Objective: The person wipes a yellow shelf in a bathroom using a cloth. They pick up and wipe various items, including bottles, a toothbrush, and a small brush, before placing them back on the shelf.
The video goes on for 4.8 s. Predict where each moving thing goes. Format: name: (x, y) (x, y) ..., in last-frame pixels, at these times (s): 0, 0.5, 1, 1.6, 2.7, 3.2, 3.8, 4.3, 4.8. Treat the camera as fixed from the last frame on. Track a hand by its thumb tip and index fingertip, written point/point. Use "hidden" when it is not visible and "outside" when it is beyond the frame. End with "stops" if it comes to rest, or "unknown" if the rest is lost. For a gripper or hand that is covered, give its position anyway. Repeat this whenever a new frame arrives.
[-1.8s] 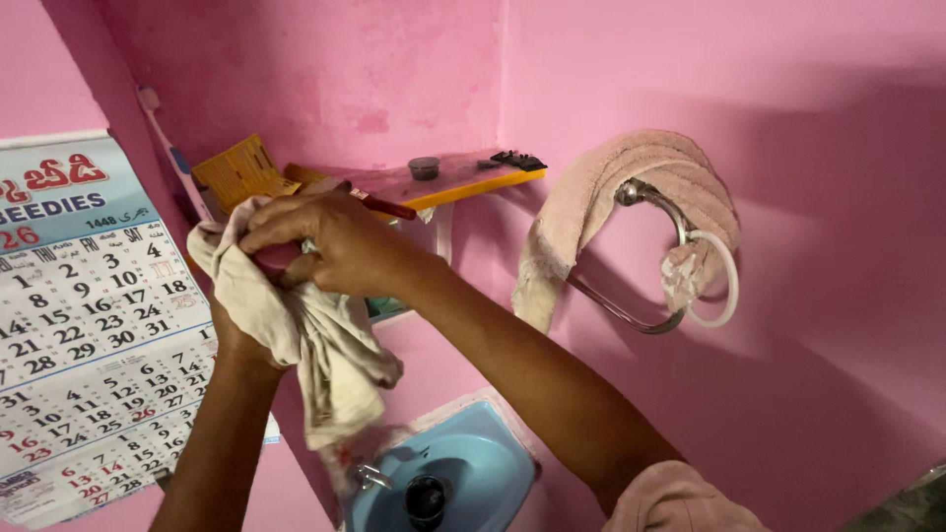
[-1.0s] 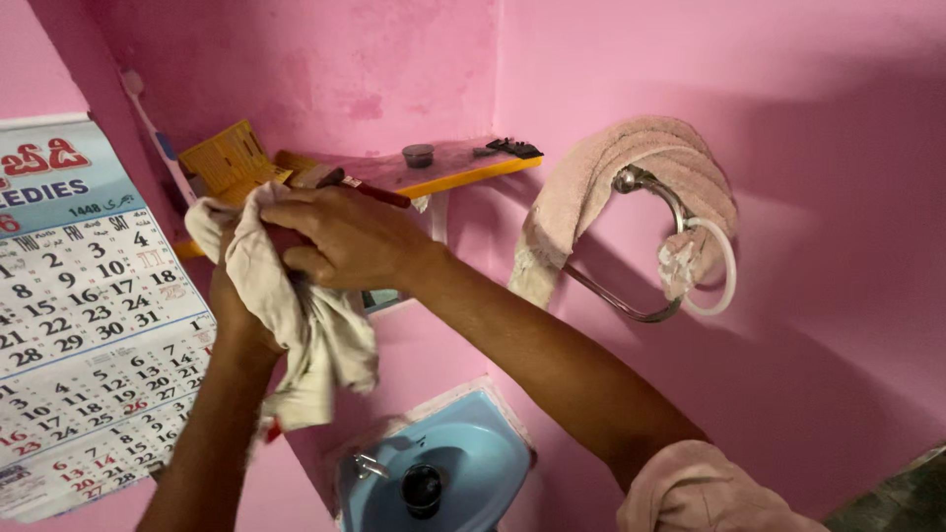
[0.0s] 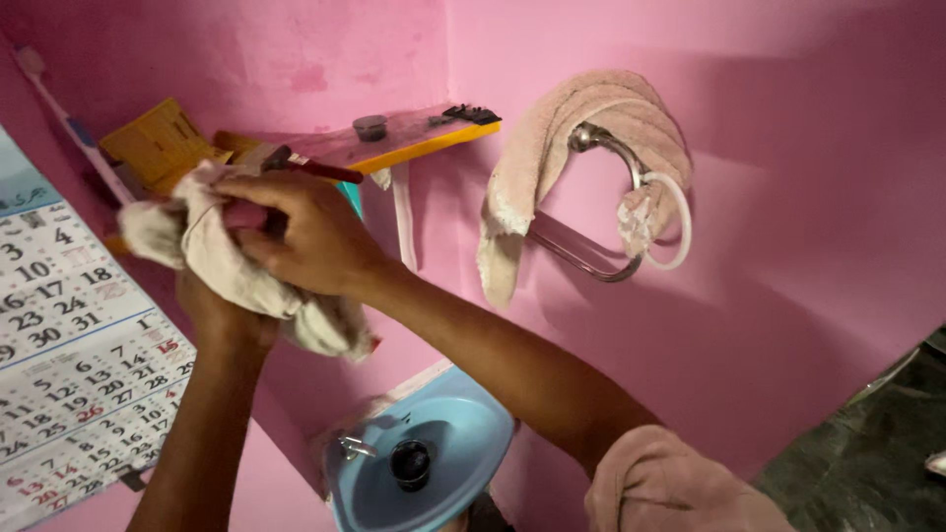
off-white cloth: (244, 273) (184, 221) (193, 249) (158, 234) (219, 265) (186, 130) outside outside outside
small pink-capped jar: (248, 217) (238, 192) (221, 206) (206, 218) (245, 206) (252, 32) outside outside outside
left hand: (213, 195)/(235, 199) (210, 195)/(234, 194) (201, 207)/(230, 202) (162, 208)/(193, 176) (200, 234)/(230, 203) (104, 25)/(110, 1) outside outside outside
right hand: (237, 230)/(213, 175) (213, 207)/(211, 168) (208, 229)/(198, 161) (203, 248)/(193, 186) (233, 225)/(231, 173) (245, 54)/outside outside outside outside

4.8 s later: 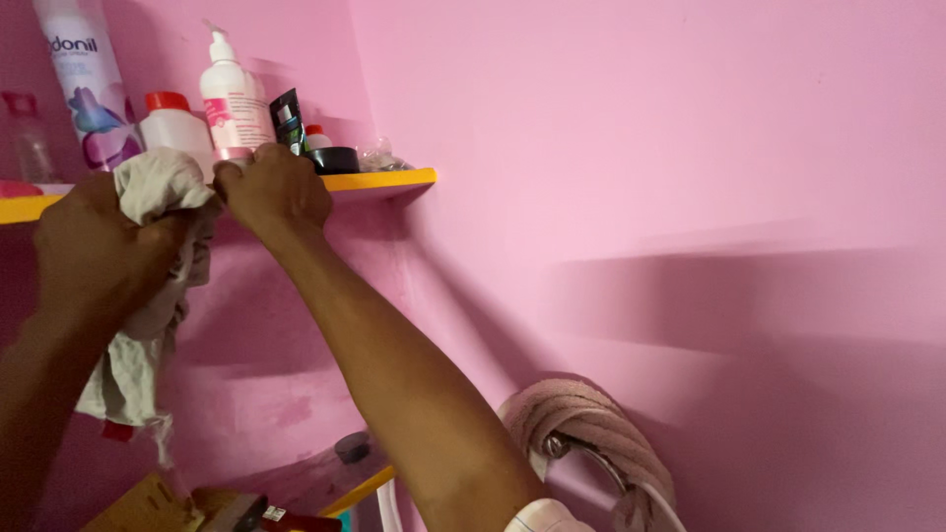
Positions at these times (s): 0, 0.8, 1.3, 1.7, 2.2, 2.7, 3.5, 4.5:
off-white cloth: (155, 281) (163, 298) (161, 302) (151, 303) (199, 352) (154, 428) (141, 505) (109, 426)
small pink-capped jar: (236, 160) (232, 167) (235, 169) (249, 180) stops
yellow cardboard packet: (148, 507) (148, 507) (148, 507) (148, 507) (148, 507) (148, 507) hidden (216, 403)
left hand: (193, 213)/(161, 195) (197, 217)/(169, 202) (204, 221)/(153, 199) (204, 220)/(155, 201) (154, 251)/(160, 252) (166, 409)/(153, 373) outside/(136, 472) (135, 449)/(120, 393)
right hand: (221, 170)/(254, 168) (230, 172)/(248, 182) (234, 176)/(252, 186) (241, 203)/(251, 173) (199, 278)/(212, 225) (185, 387)/(163, 339) (76, 523)/(92, 490) (194, 409)/(170, 414)

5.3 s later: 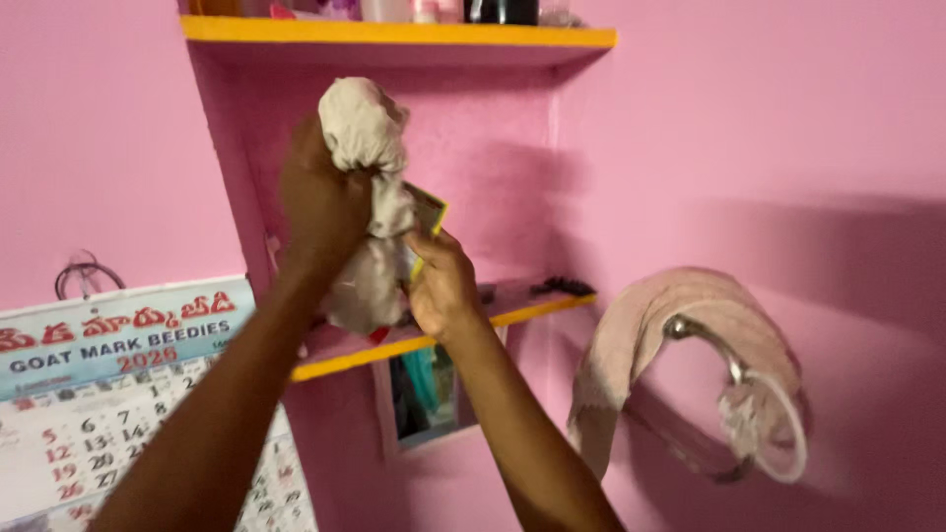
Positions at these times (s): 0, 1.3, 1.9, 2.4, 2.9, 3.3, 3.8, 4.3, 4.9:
off-white cloth: (372, 185) (234, 37) (237, 93) (231, 105) (247, 205) (252, 247) (260, 286) (300, 335) (332, 330)
yellow cardboard packet: (421, 222) outside outside (263, 15) hidden hidden hidden hidden hidden
white and blue toothbrush: (305, 294) (305, 294) (305, 294) (305, 294) (305, 294) (285, 306) (311, 279) (319, 264) (334, 250)
left hand: (357, 158)/(359, 104) outside (207, 25)/(188, 11) (196, 15)/(196, 32) (214, 163)/(211, 128) (217, 192)/(216, 177) (239, 264)/(235, 229) (271, 331)/(260, 304) (311, 279)/(310, 263)
right hand: (417, 228)/(402, 222) outside outside (275, 3)/outside (316, 257)/(310, 234) (282, 338)/(286, 328) (314, 304)/(310, 292) (351, 297)/(333, 302) (354, 299)/(337, 292)

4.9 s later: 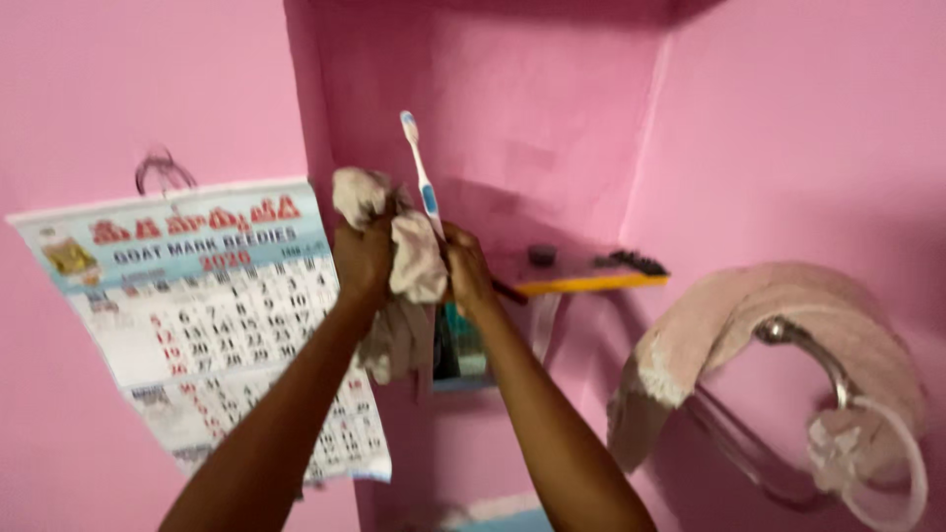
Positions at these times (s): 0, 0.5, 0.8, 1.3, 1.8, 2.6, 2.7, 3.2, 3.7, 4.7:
off-white cloth: (406, 266) (427, 231) (408, 192) (382, 227) (414, 252) (362, 3) (369, 4) (397, 6) (415, 13) (401, 37)
white and blue toothbrush: (423, 180) (438, 91) (399, 58) (385, 74) (517, 53) outside outside outside hidden hidden
small grey-blue bottle: hidden hidden hidden (393, 131) (477, 167) outside outside outside outside outside
left hand: (393, 209)/(393, 191) (450, 183)/(450, 167) (418, 156)/(408, 123) (424, 202)/(411, 174) (416, 198)/(405, 172) outside outside outside outside outside
right hand: (431, 237)/(414, 227) (449, 165)/(430, 169) (437, 132)/(426, 141) (422, 163)/(424, 163) (488, 142)/(477, 170) outside outside outside outside outside

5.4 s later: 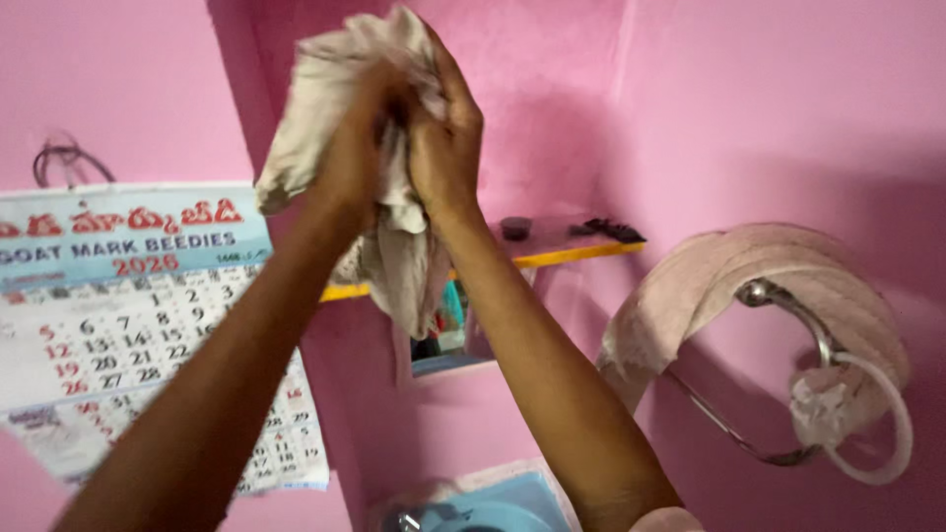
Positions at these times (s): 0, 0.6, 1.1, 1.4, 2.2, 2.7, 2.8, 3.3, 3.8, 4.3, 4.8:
off-white cloth: (377, 155) (356, 295) (337, 290) (364, 282) (374, 275) (360, 290) (359, 289) (364, 289) (348, 302) (354, 285) (351, 329)
small black object: hidden hidden hidden hidden (334, 207) (366, 195) (361, 187) (360, 202) (342, 214) (335, 204) (341, 224)
left hand: (358, 63)/(386, 34) (338, 255)/(335, 236) (353, 260)/(336, 248) (372, 264)/(346, 255) (366, 263)/(342, 257) (341, 239)/(347, 219) (334, 244)/(348, 214) (348, 199)/(323, 182) (333, 216)/(328, 205) (331, 205)/(319, 206) (334, 234)/(330, 221)
right hand: (403, 79)/(423, 24) (326, 217)/(313, 196) (333, 222)/(318, 210) (332, 246)/(320, 235) (328, 220)/(331, 214) (363, 201)/(362, 190) (359, 194)/(360, 187) (354, 204)/(349, 192) (334, 224)/(327, 206) (343, 213)/(322, 183) (357, 231)/(348, 212)

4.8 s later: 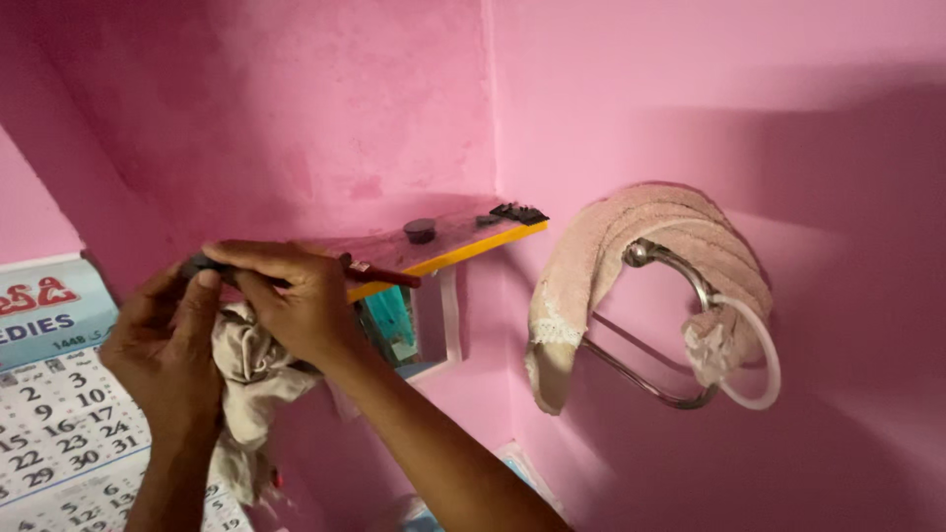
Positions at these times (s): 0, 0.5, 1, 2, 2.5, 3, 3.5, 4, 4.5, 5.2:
off-white cloth: (254, 377) (307, 504) (315, 520) (325, 477) (305, 403) (305, 327) (299, 365) (277, 343) (291, 379) (257, 376)
small black object: (207, 266) (295, 383) (304, 396) (296, 375) (248, 310) (185, 234) (214, 249) (230, 235) (242, 238) (150, 265)
small round grey container: (420, 231) (420, 231) (420, 231) (420, 231) (397, 215) hidden hidden hidden hidden (338, 317)
left hand: (205, 278)/(199, 264) (278, 399)/(287, 379) (301, 412)/(307, 373) (276, 367)/(305, 366) (229, 307)/(262, 306) (195, 225)/(222, 218) (224, 236)/(245, 262) (261, 234)/(257, 244) (258, 231)/(250, 240) (170, 254)/(187, 266)
right hand: (234, 268)/(214, 250) (308, 396)/(300, 382) (324, 416)/(309, 374) (404, 258)/(396, 233) (392, 228)/(387, 189) (319, 310)/(321, 235) (296, 303)/(282, 264) (290, 303)/(283, 265) (317, 301)/(309, 266) (378, 308)/(350, 277)

